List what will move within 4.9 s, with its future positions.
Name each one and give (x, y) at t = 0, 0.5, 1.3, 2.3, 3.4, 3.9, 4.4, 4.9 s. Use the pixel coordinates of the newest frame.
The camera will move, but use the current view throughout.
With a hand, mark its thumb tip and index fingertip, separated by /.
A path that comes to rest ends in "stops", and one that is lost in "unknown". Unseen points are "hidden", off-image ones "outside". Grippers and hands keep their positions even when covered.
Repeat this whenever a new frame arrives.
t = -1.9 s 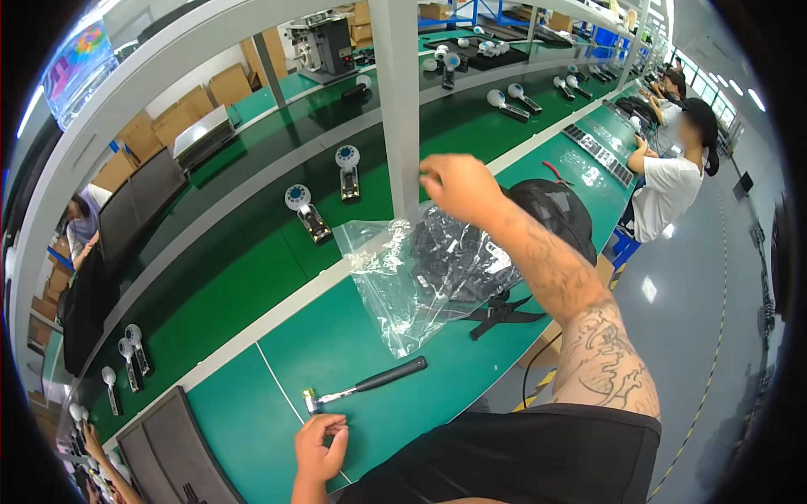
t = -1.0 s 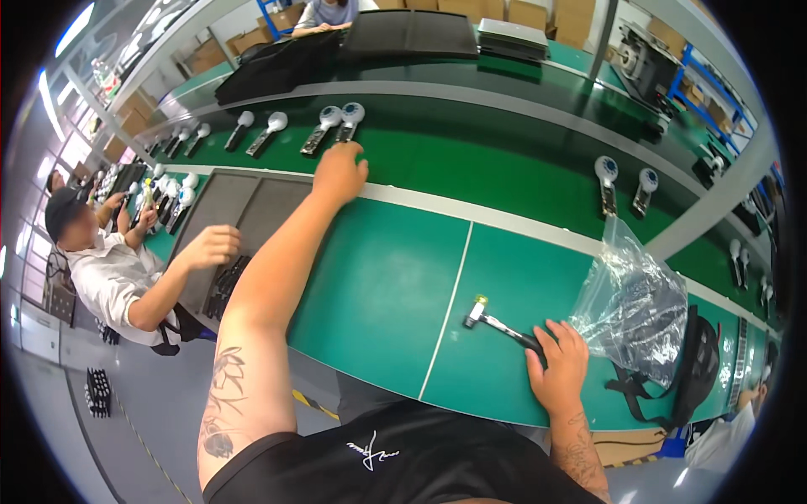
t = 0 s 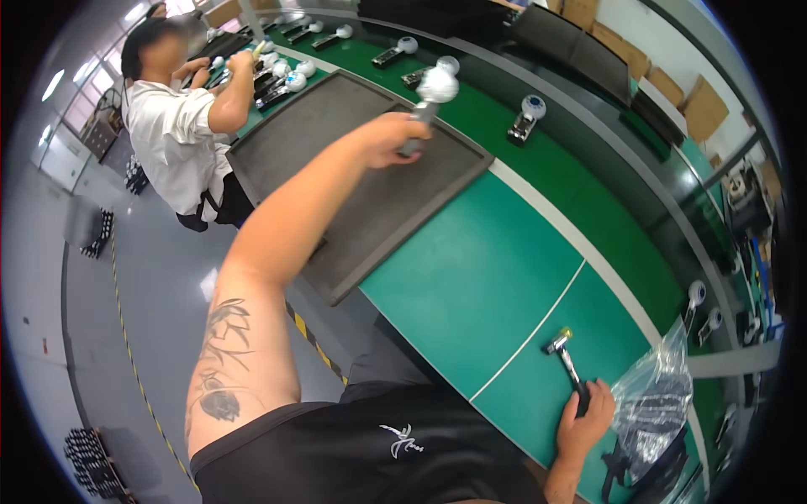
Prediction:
small mallet with yellow tip and black handle: (570, 368) (570, 368) (570, 368) (570, 368) (576, 409) (555, 389) (553, 397) (561, 399)
handheld fan with white head and blue center: (426, 108) (368, 145) (511, 467) (584, 343) (560, 320) (563, 326) (560, 330) (559, 333)
black plastic handle cover: hidden hidden hidden (563, 364) (537, 343) (537, 348) stops
left hand: (425, 134)/(425, 130) (342, 165)/(342, 154) (507, 411)/(533, 419) (539, 385)/(570, 337) (524, 369)/(554, 326) (527, 373)/(550, 331) (515, 381)/(554, 326) (528, 356)/(549, 335)
right hand: (577, 401)/(589, 387) (582, 396)/(597, 385) (525, 414)/(524, 381) (550, 379)/(570, 362) (577, 416)/(595, 393) (560, 394)/(575, 359) (557, 415)/(578, 391) (556, 404)/(568, 384)

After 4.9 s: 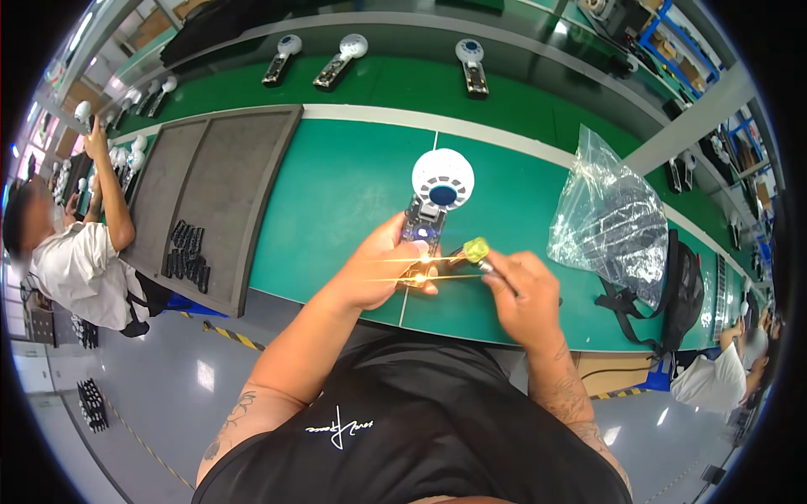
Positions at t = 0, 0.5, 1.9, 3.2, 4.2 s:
handheld fan with white head and blue center: (431, 212) (403, 193) (476, 75) stops
handheld fan with all-white head: (340, 60) (340, 60) (369, 47) (422, 404) (407, 195)
black plastic handle cover: (422, 242) (396, 227) hidden hidden hidden
left hand: (419, 252)/(434, 220) (397, 222)/(407, 204) (374, 76)/(368, 72) (410, 303)/(429, 297) (415, 258)/(408, 204)
right hand: (491, 280)/(486, 253) (486, 263)/(482, 247) (486, 266)/(480, 249) (433, 282)/(406, 281) (469, 257)/(471, 217)

